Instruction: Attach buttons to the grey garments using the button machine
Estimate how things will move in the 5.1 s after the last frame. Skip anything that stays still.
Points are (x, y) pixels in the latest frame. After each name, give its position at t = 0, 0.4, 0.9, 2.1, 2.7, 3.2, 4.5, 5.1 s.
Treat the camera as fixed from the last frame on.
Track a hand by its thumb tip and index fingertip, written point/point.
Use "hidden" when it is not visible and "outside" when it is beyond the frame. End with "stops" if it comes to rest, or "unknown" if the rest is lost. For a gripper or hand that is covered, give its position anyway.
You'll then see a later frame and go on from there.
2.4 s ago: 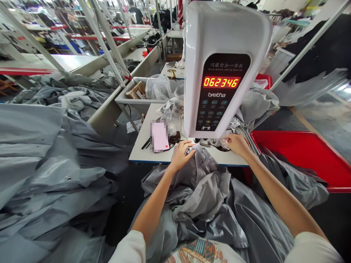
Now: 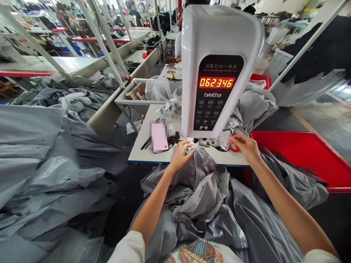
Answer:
grey garment: (203, 201) (202, 199) (198, 195) stops
right hand: (231, 139)/(231, 138) (213, 144)/(213, 143) (193, 146)/(194, 146) (195, 146)/(194, 148) (194, 146)/(194, 147) (197, 146)/(196, 146) (222, 143)/(221, 142) (228, 141)/(227, 141)

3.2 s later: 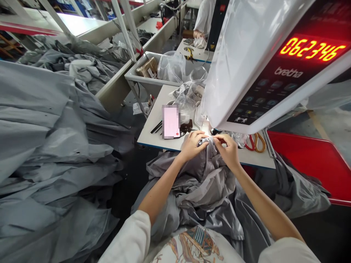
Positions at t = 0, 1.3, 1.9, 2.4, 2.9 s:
right hand: (215, 139)/(213, 139) (238, 139)/(237, 138) (247, 138)/(246, 138) (217, 139)/(215, 141) (211, 141)/(209, 141)

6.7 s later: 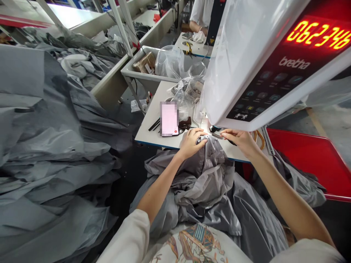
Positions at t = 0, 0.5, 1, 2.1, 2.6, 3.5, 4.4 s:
grey garment: (206, 186) (205, 187) (205, 188) (205, 188) (205, 189) (205, 188) (214, 208)
left hand: (206, 140)/(207, 135) (206, 140)/(207, 135) (204, 140)/(207, 135) (205, 139)/(207, 135) (204, 138)/(207, 135) (204, 139)/(206, 134) (187, 177)/(188, 183)
right hand: (222, 134)/(221, 134) (211, 136)/(209, 137) (211, 141)/(204, 137) (214, 136)/(212, 137) (213, 134)/(213, 137) (214, 135)/(213, 137) (227, 184)/(231, 189)

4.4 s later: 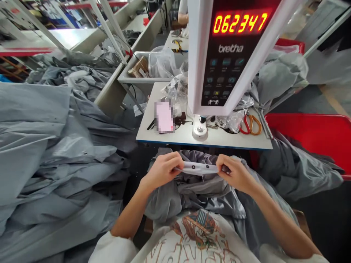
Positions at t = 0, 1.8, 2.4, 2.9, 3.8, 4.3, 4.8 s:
grey garment: (206, 188) (213, 189) (194, 195) (208, 215) (218, 215) (225, 227) (230, 231)
left hand: (180, 165)/(181, 170) (161, 175)/(159, 173) (193, 240)/(198, 246) (203, 206)/(204, 201) (202, 208)/(206, 181) (188, 237)/(197, 214) (191, 254)/(186, 245)

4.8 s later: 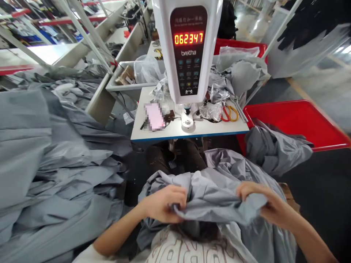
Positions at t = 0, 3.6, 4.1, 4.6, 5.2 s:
grey garment: (219, 194) (230, 165) stops
left hand: (189, 214)/(185, 209) (161, 143)/(164, 142) (150, 123)/(150, 125) (156, 120)/(149, 123) (146, 125)/(146, 125)

